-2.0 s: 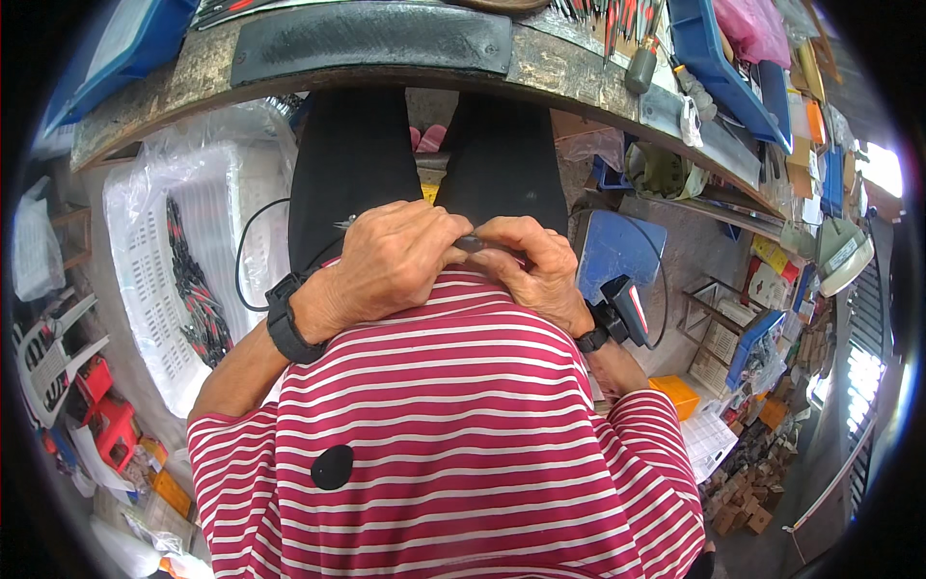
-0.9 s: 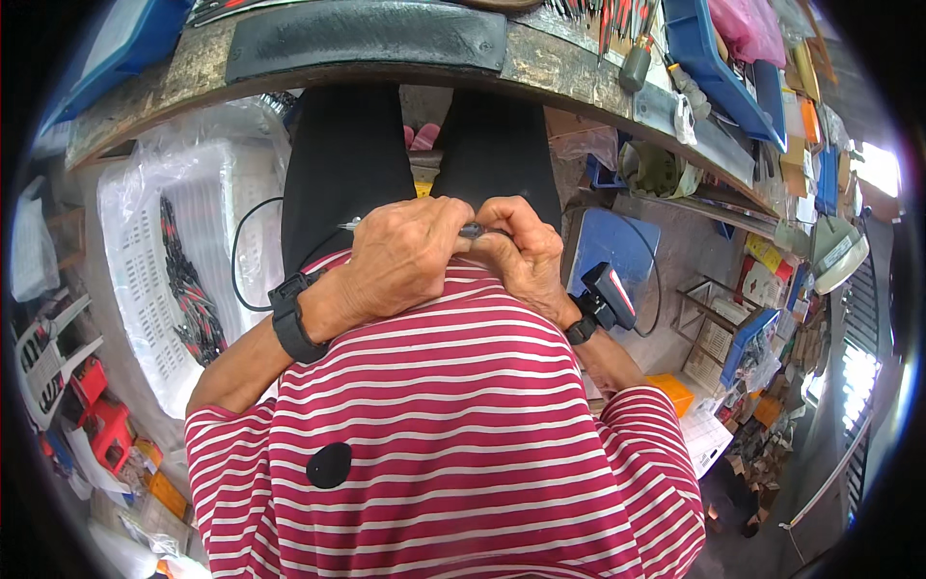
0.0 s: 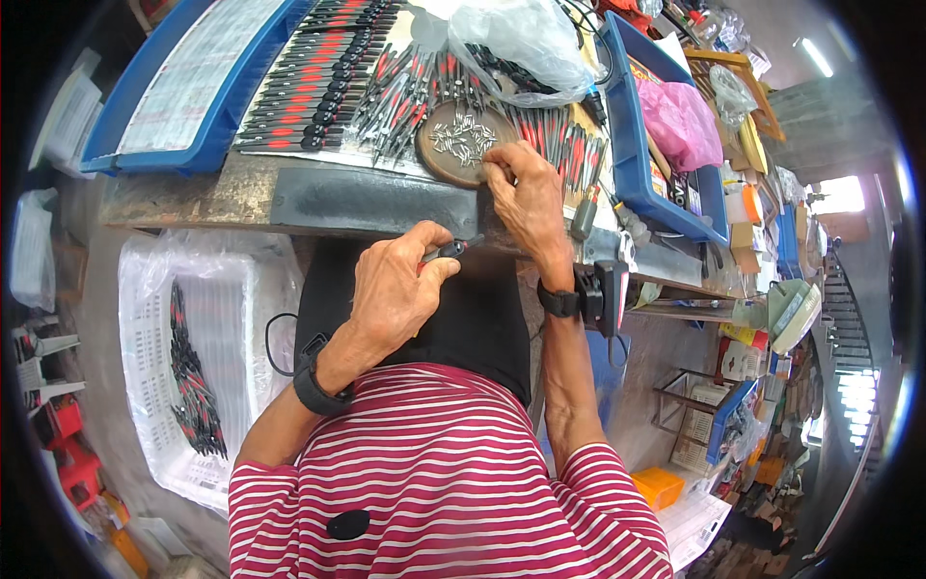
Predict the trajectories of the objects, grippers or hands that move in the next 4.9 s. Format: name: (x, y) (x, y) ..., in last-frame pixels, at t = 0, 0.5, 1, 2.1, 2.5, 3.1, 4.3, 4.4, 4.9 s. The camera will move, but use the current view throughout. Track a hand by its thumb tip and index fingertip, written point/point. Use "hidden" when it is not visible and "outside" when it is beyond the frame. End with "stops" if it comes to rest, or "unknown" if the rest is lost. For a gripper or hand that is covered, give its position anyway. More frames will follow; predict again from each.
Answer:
black and red drawing compass: (437, 253) (439, 243) (443, 212) (445, 194) (447, 196) (448, 203) (434, 200) stops
left hand: (437, 266)/(435, 247) (456, 258)/(443, 238) (446, 221)/(446, 209) (447, 205)/(444, 195) (449, 208)/(443, 200) (444, 213)/(443, 198) unknown
right hand: (491, 163)/(492, 161) (478, 149)/(481, 151) (492, 150)/(498, 153) (469, 184)/(470, 177) (462, 200)/(469, 190) (463, 202)/(468, 188) (471, 156)/(474, 159) (469, 157)/(469, 157) (482, 145)/(489, 145)

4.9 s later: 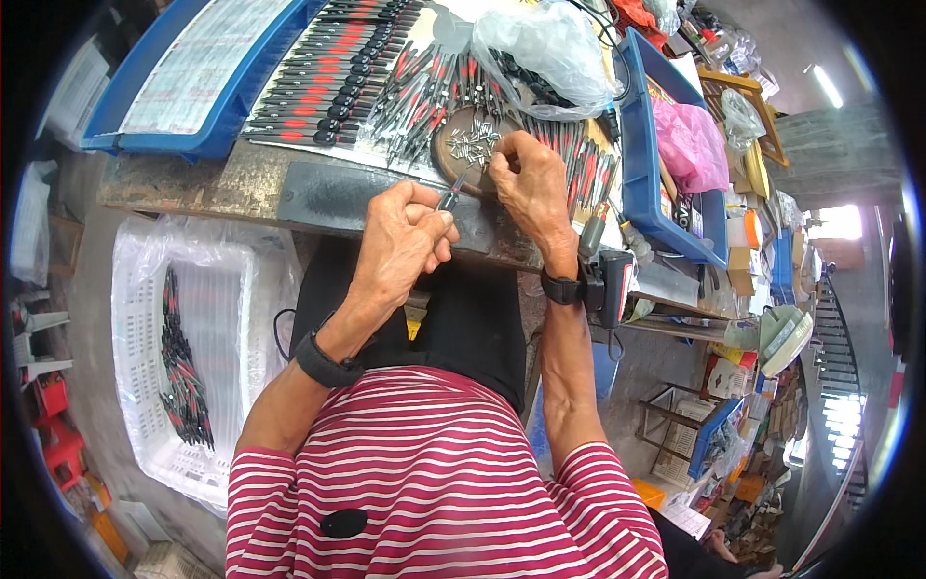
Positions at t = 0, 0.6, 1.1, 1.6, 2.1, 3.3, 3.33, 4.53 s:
black and red drawing compass: (446, 204) (454, 207) (456, 208) (458, 226) (456, 252) (440, 279) stops
left hand: (447, 214)/(443, 206) (456, 218)/(453, 213) (455, 222)/(451, 214) (456, 237)/(455, 228) (463, 246)/(458, 248) (459, 251)/(451, 258) (459, 251)/(450, 258) unknown
right hand: (498, 154)/(505, 154) (472, 201)/(471, 193) (474, 204)/(479, 198) (482, 212)/(476, 192) (473, 230)/(465, 228) (475, 237)/(461, 239) (474, 237)/(461, 239) (473, 242)/(462, 253)

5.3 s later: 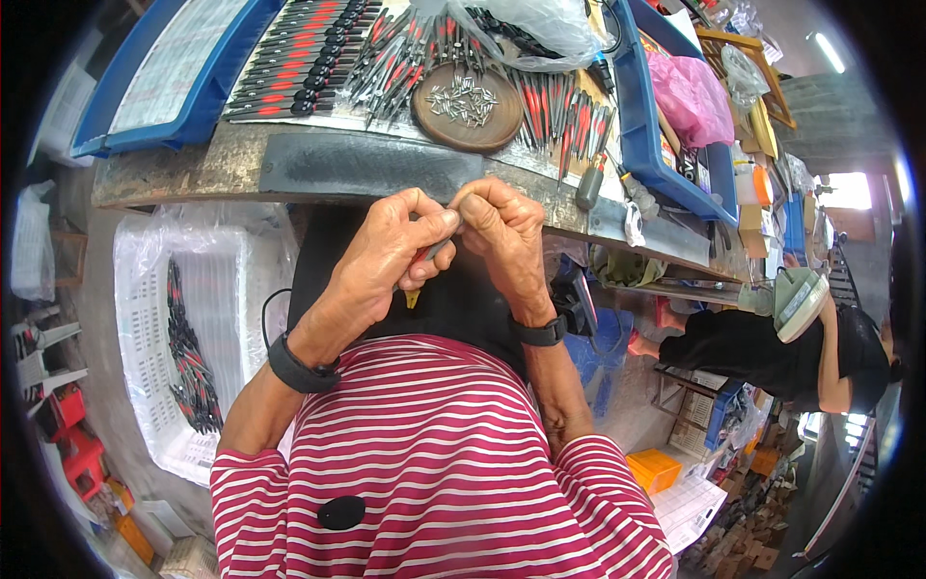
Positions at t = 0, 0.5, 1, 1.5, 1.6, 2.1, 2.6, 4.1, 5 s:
black and red drawing compass: (433, 249) (436, 254) (441, 257) (454, 239) (455, 239) (457, 240) (463, 233) outside outside
left hand: (452, 210)/(445, 224) (453, 218)/(445, 232) (463, 223)/(448, 241) (461, 239)/(454, 235) (461, 243)/(455, 236) (465, 244)/(459, 237) (470, 235)/(456, 240) (349, 136)/(354, 99) (338, 132)/(349, 112)
right hand: (467, 198)/(453, 206) (466, 200)/(458, 220) (473, 204)/(466, 222) (479, 205)/(465, 219) (481, 203)/(467, 217) (481, 206)/(468, 220) (477, 210)/(465, 223) outside outside

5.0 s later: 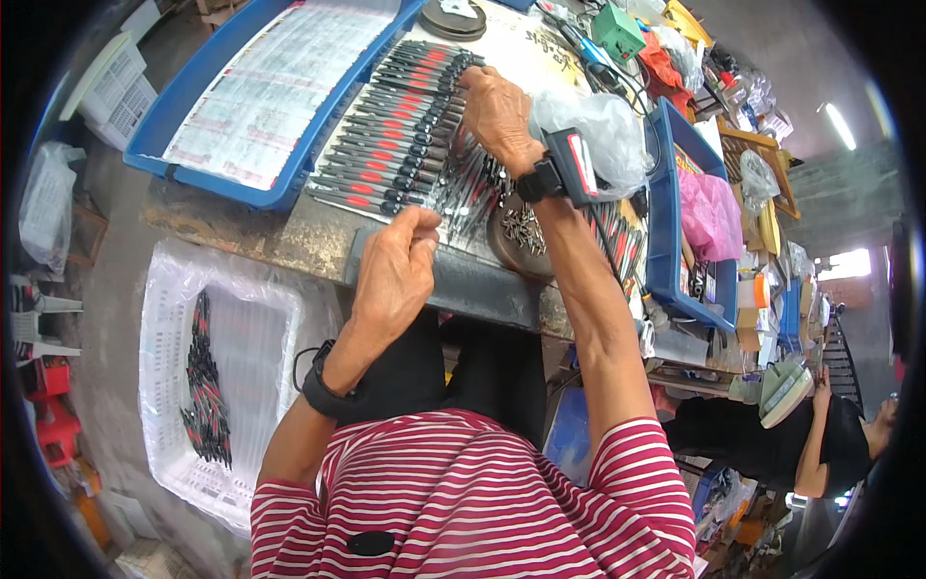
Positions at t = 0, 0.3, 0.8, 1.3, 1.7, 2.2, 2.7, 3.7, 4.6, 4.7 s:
grey and red compass leg with clamp: hidden hidden hidden hidden hidden hidden (505, 154) (537, 309) (517, 350) (515, 351)
grey and red pointed compass leg: hidden hidden hidden hidden hidden hidden hidden (615, 247) (539, 336) (538, 335)
left hand: (425, 242)/(434, 222) (438, 226)/(444, 214) (487, 147)/(483, 142) (486, 137)/(477, 133) (487, 142)/(473, 137) (489, 145)/(472, 137) (511, 152)/(494, 162) (549, 294)/(537, 304) (534, 325)/(525, 327) (533, 325)/(525, 326)
right hand: (470, 91)/(467, 84) (517, 151)/(515, 153) (560, 254)/(558, 248) (592, 279)/(592, 276) (597, 284)/(597, 280) (615, 286)/(614, 284) (629, 278)/(628, 279) (596, 266)/(613, 266) (535, 346)/(535, 338) (530, 351)/(533, 343)

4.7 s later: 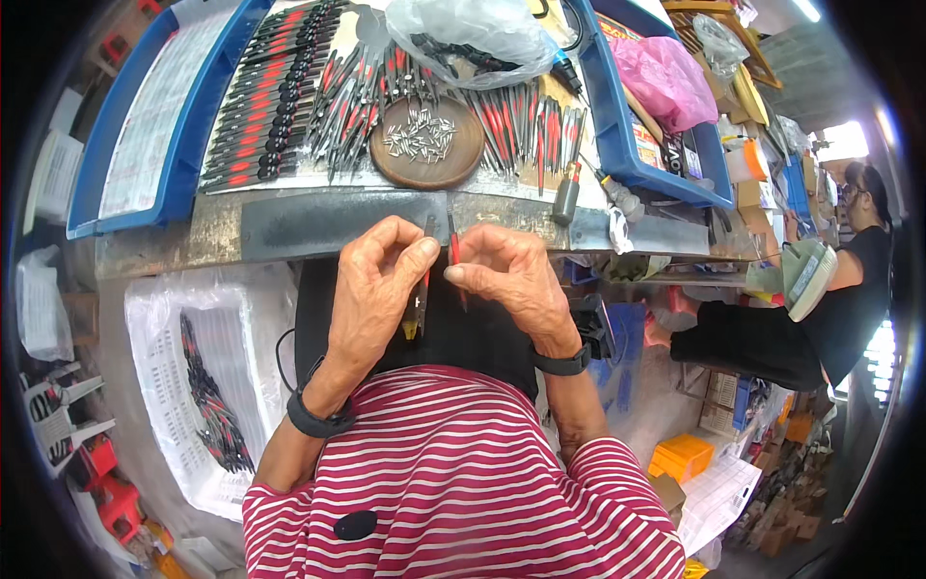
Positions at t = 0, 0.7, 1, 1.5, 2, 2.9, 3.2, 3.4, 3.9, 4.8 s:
grey and red compass leg with clamp: (422, 279) (424, 302) (426, 300) (428, 301) (427, 302) (442, 304) (444, 306) (446, 304) (443, 209) (443, 199)
grey and red pointed compass leg: (456, 255) (444, 273) (443, 272) (437, 276) (436, 278) (451, 296) (452, 298) (455, 295) (451, 206) (446, 201)
left hand: (433, 243)/(430, 248) (430, 245)/(428, 247) (429, 244)/(431, 249) (425, 244)/(431, 253) (426, 242)/(430, 254) (454, 250)/(450, 264) (463, 251)/(450, 264) (467, 250)/(453, 262) (461, 218)/(450, 212) (440, 211)/(428, 201)
right hand: (449, 275)/(454, 265) (431, 280)/(439, 214) (429, 281)/(437, 216) (426, 284)/(432, 219) (426, 285)/(430, 222) (464, 240)/(444, 223) (475, 236)/(451, 225) (478, 231)/(456, 223) (464, 193)/(456, 181) (459, 168)/(459, 195)

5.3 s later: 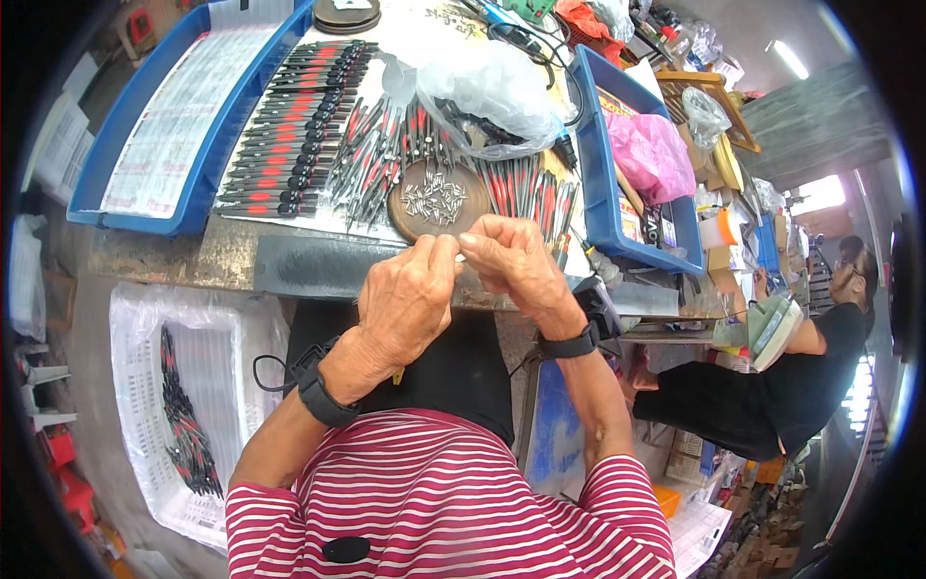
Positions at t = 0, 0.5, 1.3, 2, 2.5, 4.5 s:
grey and red compass leg with clamp: (457, 256) (445, 247) (438, 268) (442, 290) (443, 295) (433, 393)
grey and red pointed compass leg: (460, 259) (448, 254) (442, 275) (444, 296) (446, 302) (436, 397)
black plastic compass head cap: hidden hidden (477, 230) (474, 277) (469, 288) (443, 393)
left hand: (450, 267)/(445, 259) (441, 267)/(431, 259) (434, 285)/(430, 271) (438, 305)/(433, 293) (440, 309)/(435, 297) (429, 401)/(422, 393)
right hand: (463, 232)/(471, 258) (469, 129)/(470, 126) (494, 215)/(483, 212) (495, 264)/(483, 259) (491, 280)/(478, 273) (441, 401)/(441, 391)

